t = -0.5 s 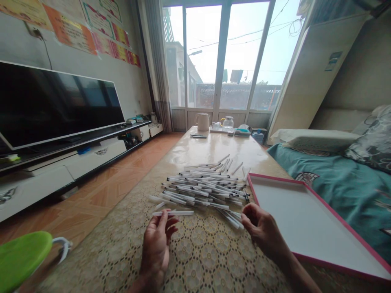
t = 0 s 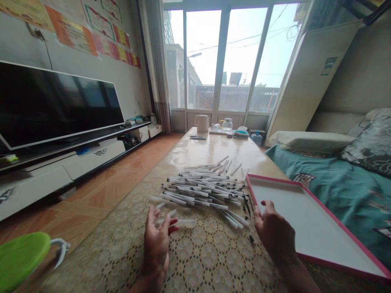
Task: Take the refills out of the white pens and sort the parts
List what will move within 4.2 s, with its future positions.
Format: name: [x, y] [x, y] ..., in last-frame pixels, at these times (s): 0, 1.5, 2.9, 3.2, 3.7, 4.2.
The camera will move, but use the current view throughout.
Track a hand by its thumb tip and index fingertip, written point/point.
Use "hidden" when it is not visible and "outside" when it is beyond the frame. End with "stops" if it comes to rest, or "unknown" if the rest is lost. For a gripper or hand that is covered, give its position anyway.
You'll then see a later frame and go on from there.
white pen barrel: [178, 222] [180, 219] [172, 235] stops
white pen barrel: hidden hidden hidden hidden [207, 197] [196, 202]
left hand: [170, 215]/[157, 204] [181, 220]/[184, 213] [170, 225]/[176, 219] [176, 207]/[184, 203] [176, 210]/[182, 206] [175, 215]/[179, 215]
right hand: [257, 210]/[259, 207] [211, 190]/[204, 178] [201, 203]/[199, 202] [203, 203]/[201, 204] [214, 201]/[213, 205] [202, 210]/[201, 205]

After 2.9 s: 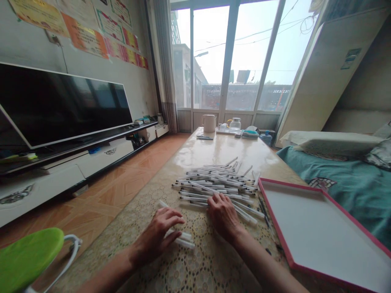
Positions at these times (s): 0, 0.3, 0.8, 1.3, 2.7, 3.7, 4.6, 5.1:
white pen barrel: [181, 242] [181, 242] [181, 242] [181, 242] [177, 250] [163, 248] stops
white pen barrel: hidden hidden [219, 202] [206, 207] [218, 217] [221, 238] [248, 227] [222, 225]
left hand: [180, 231]/[185, 225] [186, 212]/[193, 207] [185, 215]/[192, 211] [184, 220]/[189, 220] [191, 226]/[196, 214] [220, 244]/[224, 233] [199, 217]/[196, 232] [213, 225]/[213, 222]
right hand: [211, 207]/[209, 207] [213, 208]/[212, 209] [226, 207]/[225, 211] [213, 216]/[211, 210] [225, 222]/[225, 220] [225, 242]/[229, 268] [247, 234]/[251, 242] [227, 233]/[227, 244]

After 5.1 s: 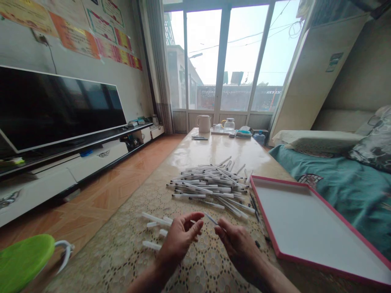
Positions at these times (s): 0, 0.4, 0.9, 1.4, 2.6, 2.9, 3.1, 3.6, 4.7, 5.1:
white pen barrel: [213, 221] [202, 218] [204, 219] [203, 218] [205, 217] [205, 218] [205, 218] [203, 217] [171, 206] [172, 203]
left hand: [204, 221]/[205, 219] [196, 214]/[198, 214] [198, 214]/[199, 215] [200, 215]/[200, 215] [200, 215]/[201, 215] [200, 215]/[201, 214] [201, 215]/[200, 215] [199, 215]/[200, 214] [169, 205]/[155, 196] [177, 208]/[172, 199]
right hand: [218, 228]/[218, 238] [224, 221]/[222, 238] [222, 227]/[226, 237] [224, 226]/[223, 232] [226, 222]/[223, 236] [225, 223]/[222, 233] [225, 225]/[224, 237] [224, 225]/[228, 232] [231, 218]/[230, 221] [224, 208]/[218, 208]

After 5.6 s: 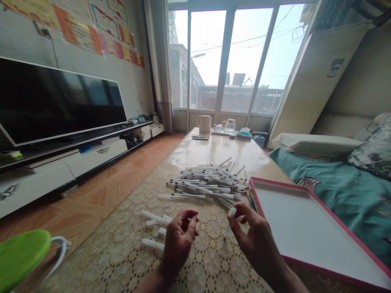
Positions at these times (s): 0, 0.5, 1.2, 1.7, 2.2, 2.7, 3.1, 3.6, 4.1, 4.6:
white pen barrel: [229, 223] [208, 221] [208, 232] [221, 220] [211, 222] [204, 218] [201, 219] stops
left hand: [197, 218]/[198, 216] [200, 215]/[203, 211] [206, 220]/[202, 230] [182, 204]/[180, 211] [201, 219]/[199, 216] [198, 214]/[199, 214] [197, 213]/[197, 216] stops
right hand: [230, 216]/[233, 216] [214, 231]/[214, 245] [212, 237]/[217, 253] [225, 227]/[229, 234] [217, 231]/[217, 240] [226, 223]/[224, 239] [222, 228]/[223, 241] [223, 224]/[220, 240] [223, 225]/[222, 237] [221, 226]/[219, 230]

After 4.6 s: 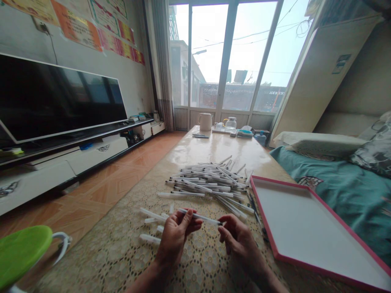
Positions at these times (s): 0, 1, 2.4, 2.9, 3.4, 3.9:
white pen barrel: [199, 216] [200, 216] [183, 207] [169, 210] [170, 213] [170, 213]
thin pen refill: hidden hidden [216, 213] [254, 204] hidden hidden
left hand: [195, 211]/[194, 213] [195, 211]/[194, 213] [179, 203]/[179, 205] [166, 203]/[166, 201] [167, 203]/[161, 196] [174, 205]/[173, 202]
right hand: [220, 225]/[218, 229] [221, 225]/[218, 231] [234, 217]/[237, 226] [258, 212]/[260, 208] [214, 219]/[211, 216] [206, 197]/[201, 198]

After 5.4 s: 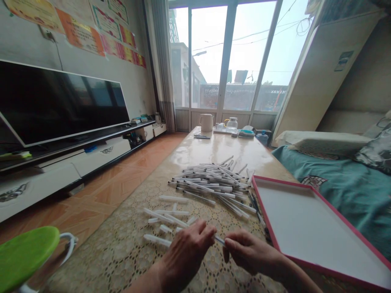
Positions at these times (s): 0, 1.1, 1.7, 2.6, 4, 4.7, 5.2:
white pen barrel: [219, 239] [209, 234] [210, 241] [206, 225] [207, 221] stops
left hand: [211, 243]/[215, 241] [204, 236]/[196, 245] [201, 236]/[194, 245] [211, 225]/[213, 228] [203, 218]/[204, 218] stops
right hand: [223, 240]/[226, 262] [216, 240]/[224, 245] [219, 244]/[228, 250] [214, 234]/[212, 240] [229, 225]/[228, 238] stops

